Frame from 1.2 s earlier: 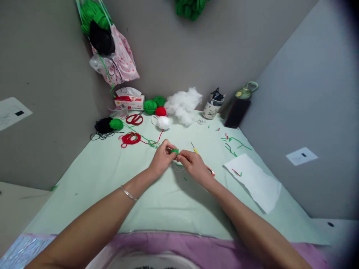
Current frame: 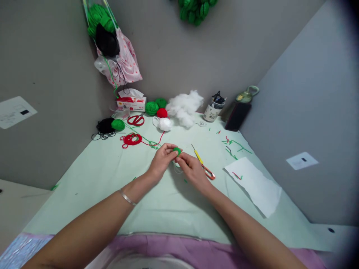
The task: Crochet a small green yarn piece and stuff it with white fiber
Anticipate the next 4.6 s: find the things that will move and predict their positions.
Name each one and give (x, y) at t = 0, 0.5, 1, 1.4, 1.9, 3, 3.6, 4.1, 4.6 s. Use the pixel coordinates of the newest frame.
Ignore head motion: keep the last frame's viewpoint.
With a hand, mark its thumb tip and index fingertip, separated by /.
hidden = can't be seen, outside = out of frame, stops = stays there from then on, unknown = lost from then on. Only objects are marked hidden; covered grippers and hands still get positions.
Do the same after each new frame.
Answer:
small green crochet piece: (177, 151) (158, 136) (146, 131) (168, 141) (175, 151) (177, 158) (178, 155) (181, 154) (176, 154)
green yarn strand: (178, 166) (165, 157) (161, 167) (171, 171) (176, 174) (180, 178) (179, 173) stops
left hand: (180, 152)/(177, 149) (161, 136)/(156, 133) (147, 131)/(145, 129) (172, 142)/(169, 137) (180, 151)/(172, 148) (184, 160)/(181, 158) (179, 155)/(180, 154) (184, 155)/(184, 153) (177, 157)/(179, 153)
right hand: (177, 158)/(178, 166) (170, 172)/(164, 175) (175, 219)/(166, 231) (182, 154)/(181, 145) (186, 150)/(184, 156) (182, 154)/(185, 169) (186, 151)/(188, 146) (181, 156)/(186, 161) (179, 159)/(180, 167)

